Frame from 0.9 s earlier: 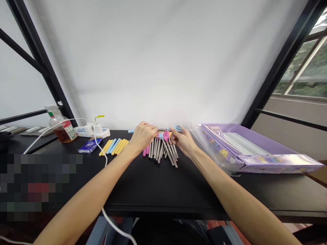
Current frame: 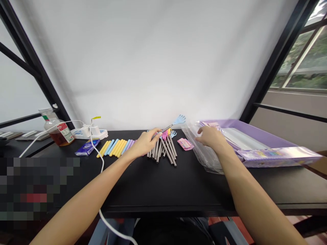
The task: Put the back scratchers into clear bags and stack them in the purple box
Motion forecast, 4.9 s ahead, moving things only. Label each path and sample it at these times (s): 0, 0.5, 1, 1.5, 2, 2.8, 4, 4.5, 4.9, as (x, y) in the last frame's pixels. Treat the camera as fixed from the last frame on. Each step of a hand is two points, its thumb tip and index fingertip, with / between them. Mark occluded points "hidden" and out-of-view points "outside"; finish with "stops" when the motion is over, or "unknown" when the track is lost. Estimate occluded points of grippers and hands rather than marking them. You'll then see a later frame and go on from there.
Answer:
blue telescopic back scratcher: (164, 129) (165, 135) (164, 125) (164, 127) (170, 119) (172, 141) (168, 133) stops
clear plastic bag: hidden (205, 145) (173, 139) (166, 137) (140, 132) (138, 131) (135, 132) stops
left hand: (161, 133)/(161, 135) (163, 137)/(163, 139) (163, 127)/(169, 132) (166, 130)/(170, 130) (152, 127)/(146, 118) (153, 130)/(146, 118) (152, 126)/(150, 123) (148, 129)/(150, 125) (152, 130)/(149, 126)
right hand: (197, 137)/(198, 133) (207, 137)/(203, 132) (167, 138)/(162, 139) (158, 139)/(158, 141) (172, 123)/(170, 129) (183, 142)/(184, 143) (178, 135)/(179, 136) stops

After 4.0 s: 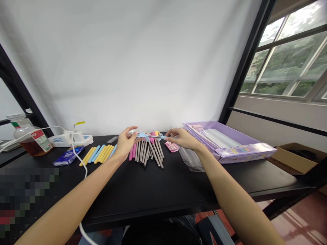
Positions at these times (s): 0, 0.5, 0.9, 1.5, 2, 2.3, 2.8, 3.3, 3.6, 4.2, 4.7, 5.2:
blue telescopic back scratcher: (156, 137) (157, 137) (157, 139) (153, 136) (146, 136) (146, 135) (140, 134) (135, 131) (135, 131) (142, 135) (140, 133) (140, 130)
clear plastic bag: (123, 137) (121, 138) (122, 139) (127, 136) (135, 133) (134, 130) (132, 130) (134, 128) (135, 128) (141, 133) (140, 131) (140, 129)
left hand: (139, 130)/(138, 128) (137, 133)/(138, 129) (140, 134)/(138, 131) (142, 134)/(139, 128) (153, 138)/(148, 127) (142, 130)/(138, 124) (144, 131)/(142, 130) (149, 135)/(147, 132) (149, 135)/(148, 132) (152, 138)/(152, 134) (152, 139)/(151, 134) (158, 151)/(151, 140)
right hand: (165, 138)/(166, 139) (164, 138)/(165, 139) (165, 139)/(165, 140) (164, 138)/(165, 140) (156, 139)/(156, 135) (156, 140)/(160, 135) (157, 142)/(157, 139) (154, 146)/(160, 136) (152, 146)/(159, 136) (158, 152)/(158, 146) (158, 154)/(159, 151) (155, 143)/(159, 137)

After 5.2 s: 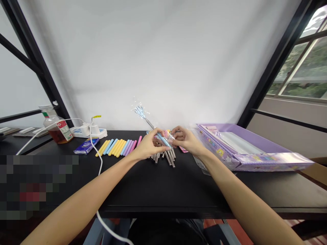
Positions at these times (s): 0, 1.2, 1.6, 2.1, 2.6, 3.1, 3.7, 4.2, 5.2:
blue telescopic back scratcher: (153, 127) (152, 129) (153, 135) (151, 137) (151, 139) (149, 138) (148, 131) (150, 137) (169, 167)
clear plastic bag: (153, 125) (151, 127) (153, 133) (153, 137) (153, 139) (152, 138) (149, 131) (151, 136) (174, 169)
left hand: (170, 149)/(164, 138) (166, 137)/(164, 127) (149, 122)/(149, 121) (148, 125)/(150, 125) (146, 124)/(146, 138) (144, 123)/(145, 137) (149, 123)/(145, 116) (155, 127)/(149, 121) (178, 159)/(169, 139)
right hand: (168, 141)/(172, 136) (171, 149)/(171, 145) (178, 152)/(176, 143) (171, 153)/(163, 135) (169, 152)/(162, 143) (166, 153)/(161, 145) (170, 147)/(168, 143) (169, 150)/(167, 139) (170, 135)/(175, 132)

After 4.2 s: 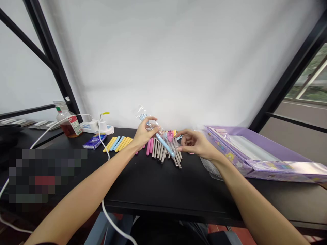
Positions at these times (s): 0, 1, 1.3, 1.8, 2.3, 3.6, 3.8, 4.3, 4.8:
blue telescopic back scratcher: (157, 135) (176, 168) (177, 170) (180, 176) (180, 176) (182, 181) stops
clear plastic bag: (158, 135) (181, 170) (182, 175) (185, 180) (186, 181) (187, 186) stops
pink label card: hidden hidden hidden hidden (189, 146) (171, 134) (169, 135) (169, 137) (168, 140)
left hand: (163, 127)/(157, 120) (186, 160)/(177, 139) (175, 140)/(173, 133) (166, 137)/(166, 134) (163, 138)/(166, 139) (171, 131)/(170, 134) (171, 130)/(174, 134) (167, 130)/(169, 126) (166, 128)/(168, 124)
right hand: (177, 151)/(175, 139) (178, 136)/(183, 133) (176, 141)/(181, 137) (179, 142)/(179, 141) (189, 149)/(192, 145) (178, 138)/(172, 138) (179, 134)/(173, 133) (175, 137)/(171, 135) (174, 139)/(167, 136)

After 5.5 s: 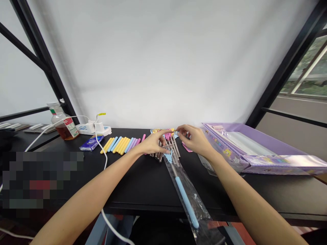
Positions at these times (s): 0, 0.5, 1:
blue telescopic back scratcher: (180, 186) (173, 148) (186, 126)
clear plastic bag: (186, 191) (176, 147) (187, 126)
pink label card: (165, 143) (151, 120) (165, 99)
left hand: (171, 153)/(173, 132) (159, 125)/(153, 113) (178, 129)/(177, 124)
right hand: (180, 134)/(176, 132) (172, 139)/(174, 147) (187, 130)/(190, 133)

